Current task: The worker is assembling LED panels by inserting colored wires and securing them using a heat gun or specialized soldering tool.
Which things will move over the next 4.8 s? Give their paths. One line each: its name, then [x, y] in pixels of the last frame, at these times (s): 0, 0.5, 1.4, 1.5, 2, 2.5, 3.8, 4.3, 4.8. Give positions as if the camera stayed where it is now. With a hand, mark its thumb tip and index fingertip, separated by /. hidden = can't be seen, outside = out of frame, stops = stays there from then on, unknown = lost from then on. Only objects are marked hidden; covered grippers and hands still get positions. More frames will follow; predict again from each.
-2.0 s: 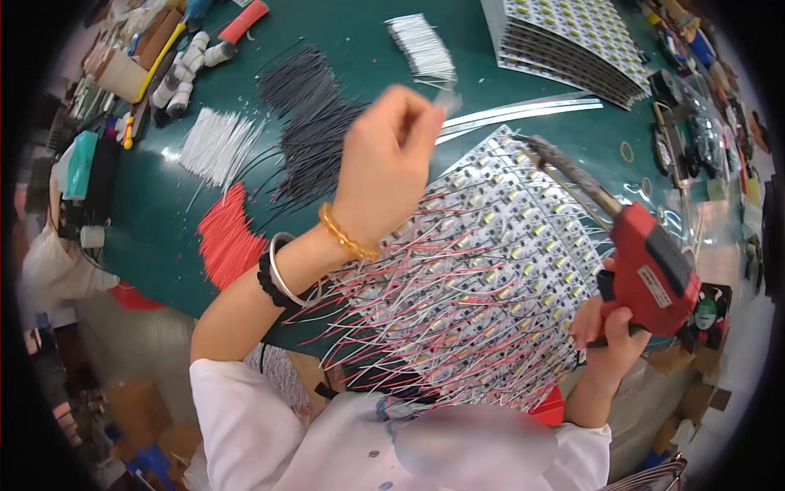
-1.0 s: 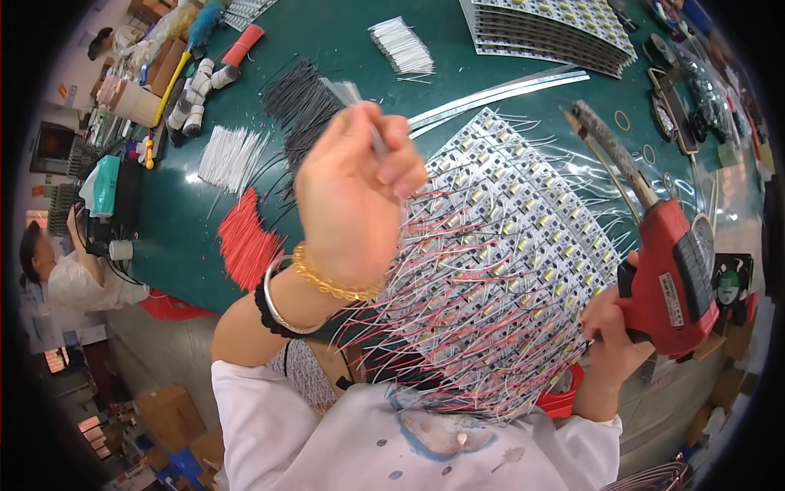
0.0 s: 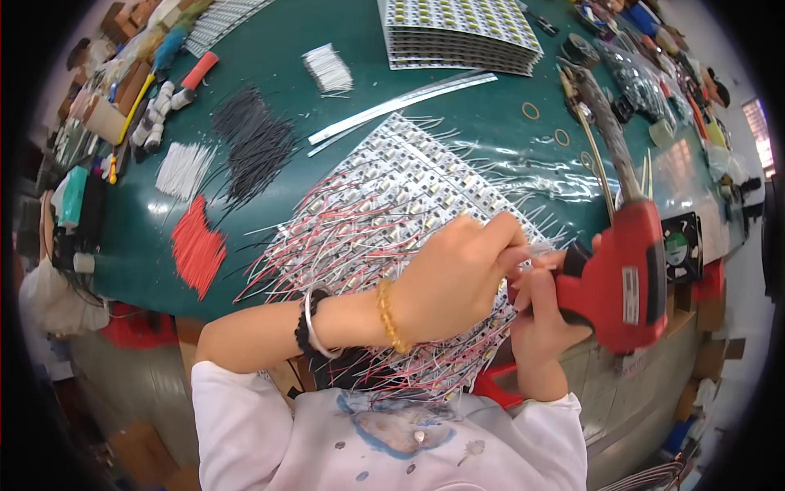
red soldering gun: [632, 248] [600, 231] [501, 185] [499, 185] [496, 190] [505, 196] [573, 211] [556, 210] [517, 204]
bunch of white wires: [530, 250] [490, 270] [350, 149] [352, 150] [350, 151] [350, 151] [327, 153] [360, 160] [361, 168]
left hand: [513, 245]/[514, 248] [478, 267]/[477, 262] [361, 158]/[347, 164] [363, 159]/[348, 165] [360, 161]/[348, 168] [360, 160]/[346, 168] [321, 132]/[323, 143] [376, 157]/[361, 164] [377, 165]/[361, 170]
right hand: [529, 275]/[585, 225] [525, 261]/[553, 239] [494, 224]/[491, 207] [492, 226]/[487, 212] [483, 232]/[485, 227] [483, 253]/[489, 224] [563, 258]/[550, 231] [546, 266]/[539, 230] [515, 249]/[505, 231]

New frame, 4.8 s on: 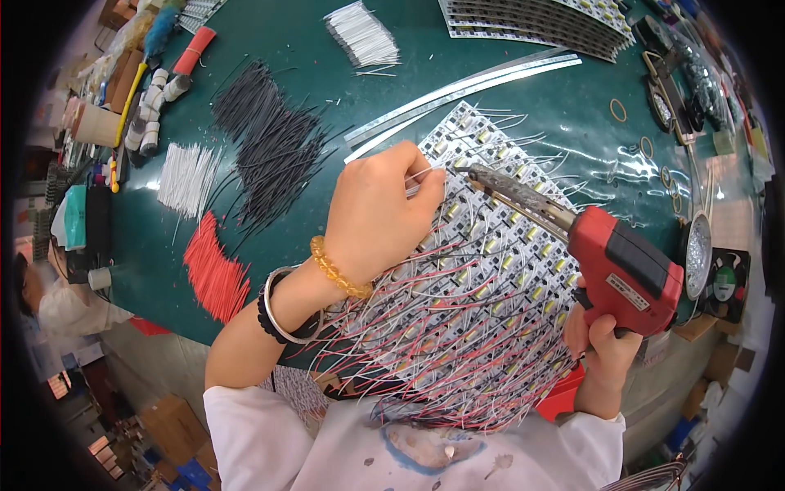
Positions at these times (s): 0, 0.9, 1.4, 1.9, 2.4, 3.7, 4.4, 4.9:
red soldering gun: [611, 252] [609, 253] [647, 271] [616, 273] [609, 269] [640, 303] [618, 290] [620, 291]
bunch of white wires: [418, 179] [418, 181] [367, 172] [425, 206] [420, 204] [458, 213] stops
left hand: [441, 176]/[419, 180] [438, 178]/[417, 184] [390, 168]/[375, 180] [447, 204]/[429, 210] [442, 204]/[425, 210] [472, 212]/[452, 213] stops
right hand: [607, 322]/[587, 271] [584, 324]/[588, 277] [638, 341]/[616, 280] [610, 340]/[598, 286] [586, 341]/[599, 279] [634, 373]/[614, 305] [606, 358]/[603, 304] [601, 362]/[606, 296]

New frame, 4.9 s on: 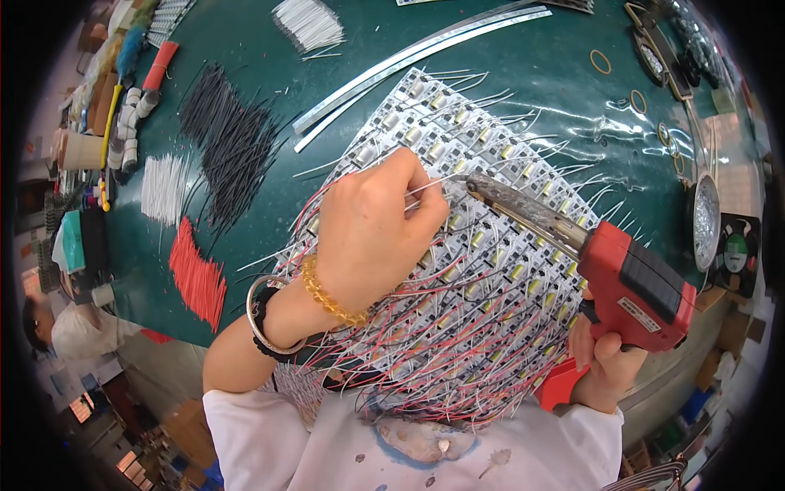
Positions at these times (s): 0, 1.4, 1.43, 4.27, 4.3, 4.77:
red soldering gun: [618, 266] [621, 294] [622, 294] [647, 339] [647, 340] [628, 348]
bunch of white wires: [423, 190] [449, 212] [449, 212] [367, 252] [363, 256] [490, 240]
left hand: [436, 186]/[413, 195] [453, 210]/[439, 209] [454, 210]/[439, 209] [405, 262]/[385, 258] [404, 267]/[385, 262] [491, 241]/[486, 237]
right hand: [597, 351]/[604, 272] [599, 367]/[602, 300] [604, 366]/[604, 301] [633, 397]/[614, 335] [633, 397]/[614, 335] [616, 403]/[602, 339]

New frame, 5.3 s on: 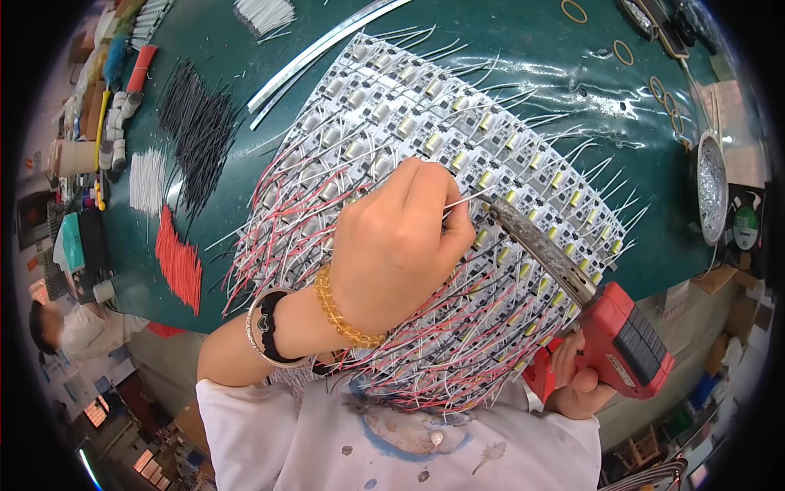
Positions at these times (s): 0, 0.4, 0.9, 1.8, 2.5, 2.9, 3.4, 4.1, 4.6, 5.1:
red soldering gun: [613, 322] [625, 323] [629, 327] [623, 339] [639, 343] [613, 322] [608, 322] [644, 363] [624, 360] [619, 367]
bunch of white wires: hidden hidden hidden hidden hidden hidden [150, 161] [491, 231] [485, 247] [487, 248]
left hand: [451, 204]/[442, 204] [449, 203]/[440, 202] [455, 203]/[446, 198] [468, 220]/[467, 226] [465, 227]/[458, 225] [180, 175]/[171, 177] [155, 168]/[152, 170] [486, 238]/[467, 239] [480, 251]/[462, 260] [477, 252]/[464, 265]
right hand: [601, 391]/[591, 314] [603, 394]/[594, 321] [607, 398]/[597, 328] [598, 400]/[584, 336] [600, 406]/[602, 322] [579, 373]/[594, 301] [569, 369]/[587, 309] [605, 417]/[615, 339] [592, 424]/[587, 357] [578, 414]/[579, 371]

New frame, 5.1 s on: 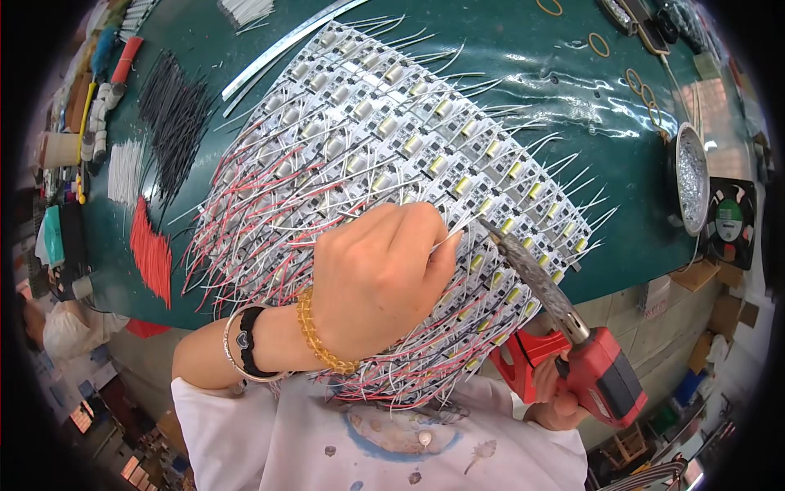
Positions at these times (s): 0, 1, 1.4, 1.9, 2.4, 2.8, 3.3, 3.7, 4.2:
red soldering gun: [599, 360] [621, 374] [605, 370] [596, 367] [612, 370] [627, 384] [606, 373] [612, 375] [624, 382]
bunch of white wires: [451, 233] [479, 248] [473, 246] [472, 243] [470, 244] [506, 274] [497, 266] [496, 264] [513, 282]
left hand: [441, 238]/[427, 249] [473, 254]/[455, 263] [468, 252]/[453, 260] [468, 248]/[454, 255] [467, 248]/[451, 253] [490, 283]/[478, 290] [487, 272]/[473, 284] [488, 270]/[471, 283] [491, 290]/[485, 289]
right hand: [558, 409]/[556, 364] [591, 425]/[583, 355] [567, 430]/[562, 370] [555, 413]/[559, 401] [574, 430]/[573, 362] [599, 431]/[572, 398] [573, 419]/[571, 372] [575, 425]/[574, 374] [597, 431]/[576, 375]

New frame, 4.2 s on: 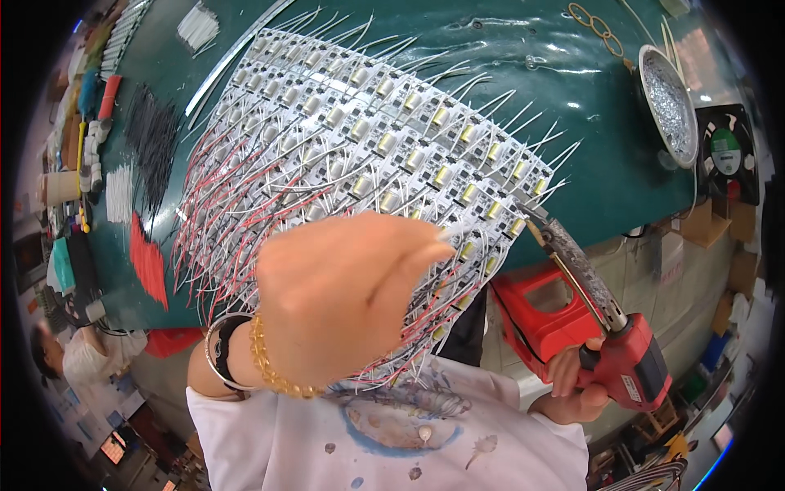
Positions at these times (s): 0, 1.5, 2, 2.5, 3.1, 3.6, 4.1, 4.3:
red soldering gun: [629, 347] [615, 351] [628, 364] [608, 358] [610, 359] [615, 361] [653, 347] [652, 312]
bunch of white wires: [451, 233] [473, 227] [503, 256] [495, 244] [496, 241] [498, 241] hidden hidden
left hand: [428, 244]/[418, 243] [462, 241]/[446, 254] [484, 272]/[464, 284] [480, 255]/[465, 267] [482, 253]/[467, 266] [486, 255]/[470, 264] [478, 258]/[459, 265] [187, 184]/[185, 189]
right hand: [602, 407]/[575, 344] [582, 419]/[579, 338] [606, 416]/[581, 373] [568, 396]/[577, 372] [587, 411]/[581, 347] [586, 412]/[581, 348] [617, 401]/[617, 321] [625, 357]/[616, 288]

